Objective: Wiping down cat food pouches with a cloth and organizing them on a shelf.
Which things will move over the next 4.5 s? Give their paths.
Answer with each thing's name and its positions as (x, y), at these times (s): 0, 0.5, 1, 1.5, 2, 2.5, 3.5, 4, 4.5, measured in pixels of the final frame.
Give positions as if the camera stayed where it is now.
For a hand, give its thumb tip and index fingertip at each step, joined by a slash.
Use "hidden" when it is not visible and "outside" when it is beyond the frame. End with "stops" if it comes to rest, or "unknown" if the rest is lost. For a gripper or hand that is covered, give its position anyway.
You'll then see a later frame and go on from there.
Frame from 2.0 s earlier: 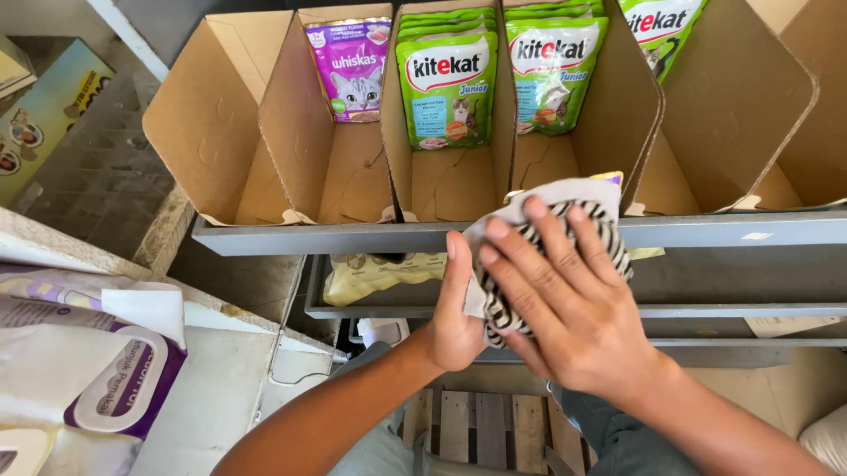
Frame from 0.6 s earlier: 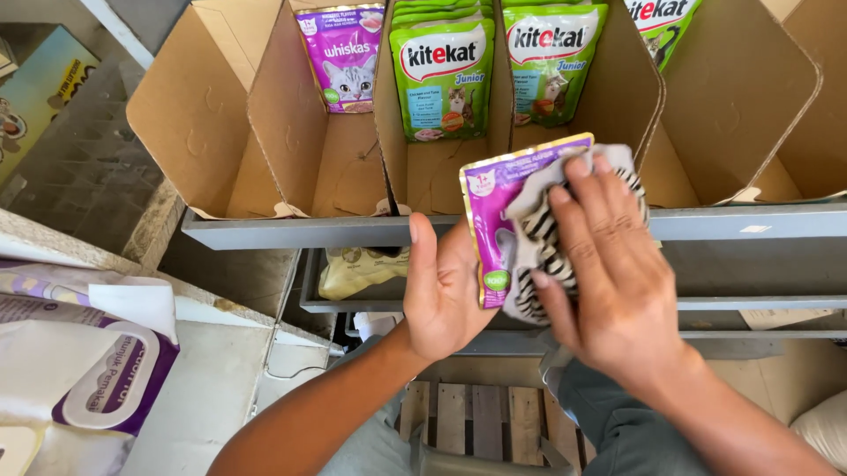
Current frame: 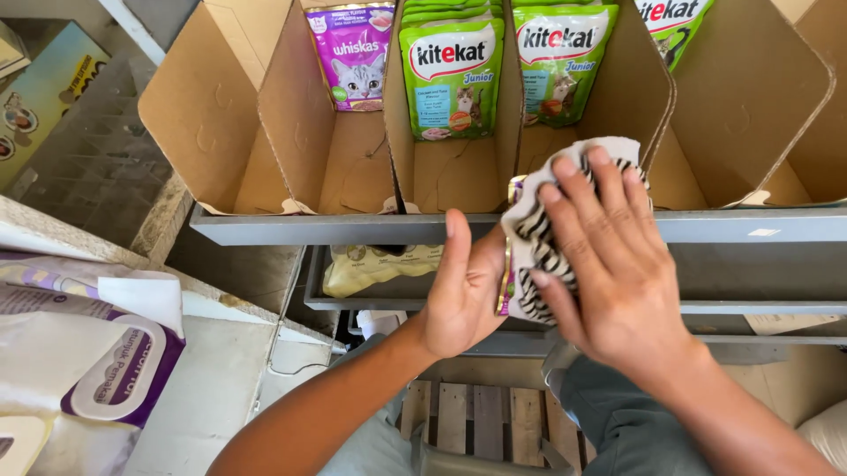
purple Whiskas cat food pouch: (553, 242) (544, 225) (536, 222) (523, 210) (522, 214) (540, 231) (512, 201) (510, 203) (526, 212)
zebra-striped cloth: (572, 230) (539, 246) (536, 257) (555, 238) (559, 252) (553, 241) (549, 243) (546, 247) (528, 264)
left hand: (450, 212)/(567, 189) (424, 219)/(529, 202) (431, 217)/(521, 210) (420, 216)/(496, 159) (413, 219)/(515, 176) (429, 213)/(541, 182) (411, 200)/(508, 158) (407, 207)/(507, 168) (419, 210)/(516, 191)
right hand: (532, 269)/(549, 187) (513, 301)/(507, 223) (497, 322)/(483, 245) (517, 285)/(530, 203) (515, 291)/(537, 213) (518, 286)/(521, 202) (522, 296)/(517, 219) (520, 295)/(525, 215) (498, 328)/(479, 251)

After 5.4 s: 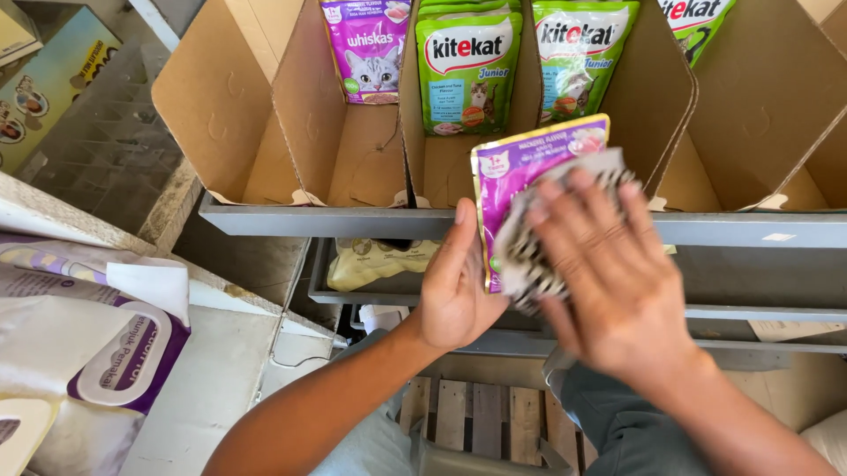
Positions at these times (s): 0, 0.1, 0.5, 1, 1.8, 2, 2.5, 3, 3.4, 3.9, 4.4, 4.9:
purple Whiskas cat food pouch: (543, 205) (536, 198) (557, 213) (522, 188) (511, 179) (495, 169) (485, 172) (489, 157) (484, 160) (496, 159) (496, 169) (570, 222)
zebra-striped cloth: (564, 229) (583, 228) (561, 250) (558, 256) (543, 265) (615, 230) (569, 251) (533, 279) (541, 262) (537, 273) (582, 244) (587, 233)
left hand: (468, 206)/(534, 172) (484, 207)/(538, 184) (474, 207)/(551, 203) (477, 204)/(514, 193) (467, 206)/(510, 184) (452, 188)/(497, 154) (446, 189)/(495, 159) (437, 185)/(478, 155) (439, 181)/(482, 152) (441, 184)/(487, 164) (421, 176)/(512, 135) (478, 214)/(583, 179)
right hand: (535, 285)/(538, 205) (548, 272)/(560, 191) (523, 302)/(514, 224) (520, 311)/(525, 237) (516, 329)/(502, 255) (598, 273)/(610, 190) (546, 298)/(554, 216) (513, 334)/(499, 263) (530, 314)/(520, 242) (513, 335)/(498, 265) (576, 293)/(565, 219) (571, 286)/(561, 214)

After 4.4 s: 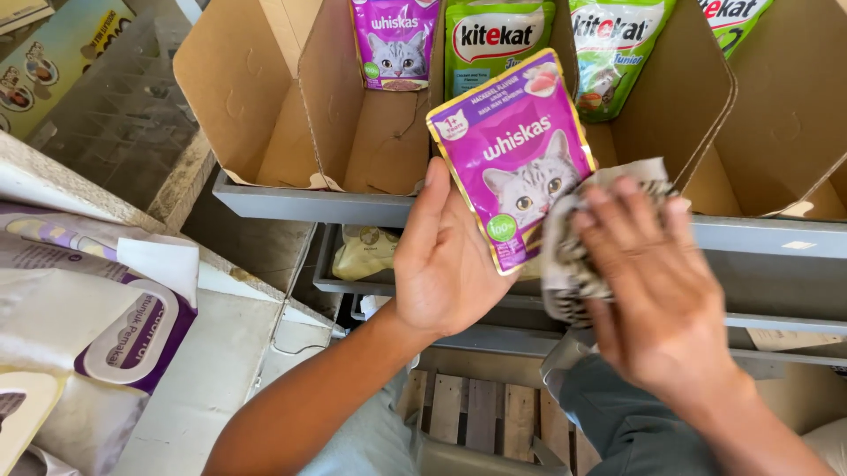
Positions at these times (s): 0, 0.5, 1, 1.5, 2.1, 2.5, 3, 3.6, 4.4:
purple Whiskas cat food pouch: (516, 160) (593, 217) (608, 220) (601, 235) (605, 242) (600, 234) (601, 235) (507, 159) (496, 157)
zebra-striped cloth: (602, 241) (610, 229) (601, 238) (624, 222) (623, 223) (628, 226) (612, 223) (591, 237) (671, 215)
left hand: (439, 164)/(533, 125) (499, 206)/(607, 173) (490, 217)/(591, 213) (472, 211)/(607, 190) (489, 224)/(604, 197) (485, 215)/(601, 186) (493, 215)/(601, 203) (435, 177)/(496, 130) (426, 173)/(489, 114)
right hand: (592, 291)/(587, 215) (589, 284)/(584, 209) (531, 303)/(544, 219) (582, 260)/(620, 174) (569, 259)/(611, 170) (572, 262)/(605, 185) (557, 271)/(573, 183) (567, 295)/(546, 233) (644, 259)/(663, 177)

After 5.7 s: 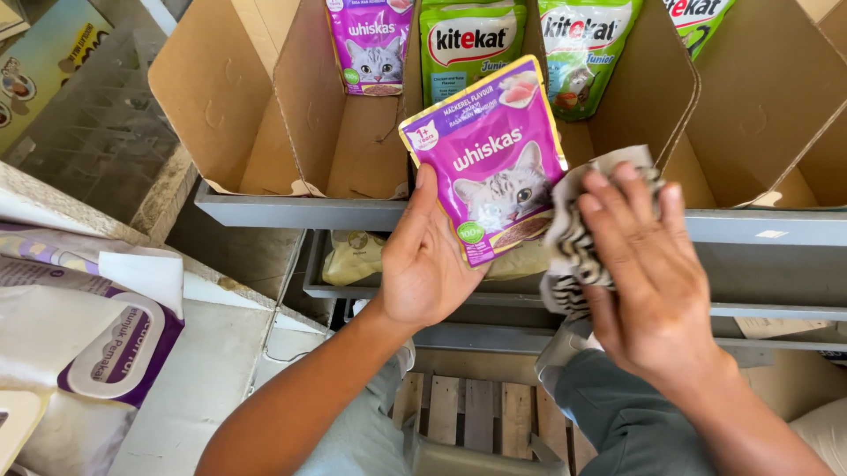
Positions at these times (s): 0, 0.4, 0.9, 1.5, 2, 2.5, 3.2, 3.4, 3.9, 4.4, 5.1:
purple Whiskas cat food pouch: (490, 161) (508, 175) (513, 182) (536, 199) (539, 193) (558, 225) (519, 175) (547, 186) (506, 184) (553, 229) (562, 238)
zebra-striped cloth: (596, 231) (594, 231) (589, 238) (554, 251) (543, 260) (584, 212) (612, 277) (647, 262) (592, 271) (710, 266) (573, 222)
left hand: (430, 172)/(489, 132) (449, 176)/(505, 143) (456, 179)/(513, 150) (439, 179)/(550, 164) (431, 177)/(549, 165) (454, 193)/(570, 166) (452, 179)/(507, 144) (507, 205)/(478, 138) (404, 203)/(513, 164) (508, 201)/(548, 189) (450, 209)/(569, 166)
right hand: (585, 274)/(591, 196) (578, 281)/(575, 202) (573, 284)/(566, 205) (535, 309)/(511, 245) (529, 322)/(498, 254) (552, 239)/(574, 156) (579, 261)/(587, 231) (613, 234)/(638, 222) (540, 271)/(554, 271) (677, 293)/(787, 312) (538, 266)/(553, 194)

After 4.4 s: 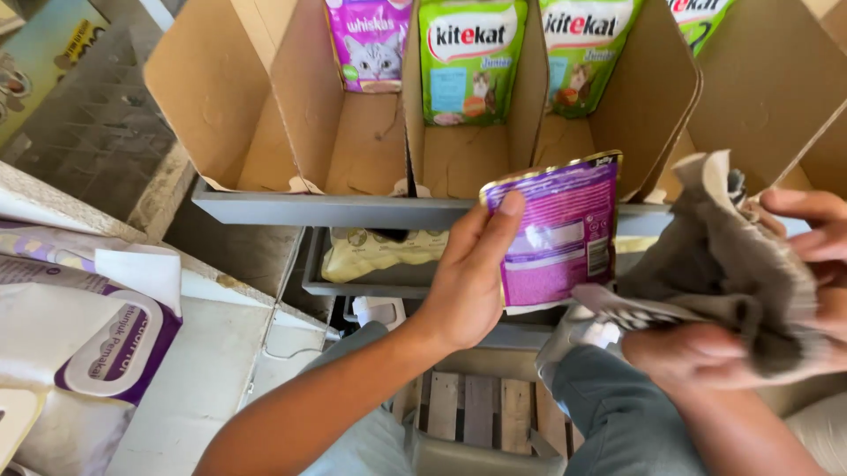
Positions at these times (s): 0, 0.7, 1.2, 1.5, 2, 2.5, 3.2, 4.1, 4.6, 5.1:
purple Whiskas cat food pouch: (556, 233) (565, 242) (572, 229) (564, 225) (557, 222) (572, 229) (564, 225) (583, 235) (563, 219) (565, 225)
zebra-striped cloth: (715, 271) (576, 226) (555, 246) (555, 242) (575, 233) (553, 250) (575, 238) (570, 249) (579, 236) (555, 254)
left hand: (510, 204)/(551, 193) (452, 212)/(572, 169) (464, 221)/(559, 208) (478, 214)/(558, 183) (448, 209)/(563, 157) (459, 223)/(547, 205) (471, 218)/(565, 198) (468, 225)/(558, 221) (433, 208)/(560, 176) (451, 212)/(554, 213)
right hand: (680, 298)/(793, 319) (541, 271)/(556, 198) (508, 302)/(510, 238) (518, 303)/(518, 231) (534, 274)/(557, 200) (504, 303)/(521, 223) (533, 278)/(558, 195) (517, 307)/(515, 230) (536, 284)/(551, 201) (514, 307)/(511, 227)

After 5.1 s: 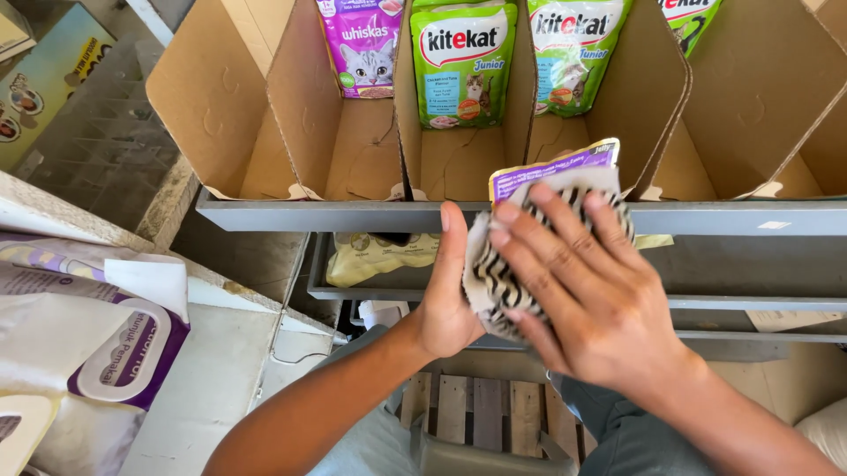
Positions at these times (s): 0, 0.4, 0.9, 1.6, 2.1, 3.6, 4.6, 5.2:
purple Whiskas cat food pouch: (556, 222) (541, 208) (520, 191) (554, 214) (546, 208) (526, 183) (520, 191) (521, 200)
zebra-striped cloth: (545, 251) (552, 237) (550, 268) (546, 256) (536, 253) (532, 258) (565, 231) (556, 243)
left hand: (444, 212)/(545, 210) (423, 205)/(537, 179) (442, 194)/(525, 174) (444, 193)/(544, 146) (435, 201)/(533, 155) (401, 185)/(534, 177) (450, 195)/(527, 157) (454, 194)/(533, 165)
right hand: (507, 305)/(501, 225) (521, 279)/(536, 195) (512, 314)/(520, 233) (510, 312)/(500, 234) (508, 301)/(504, 218) (501, 314)/(480, 245) (527, 270)/(540, 193) (527, 271)/(547, 190)

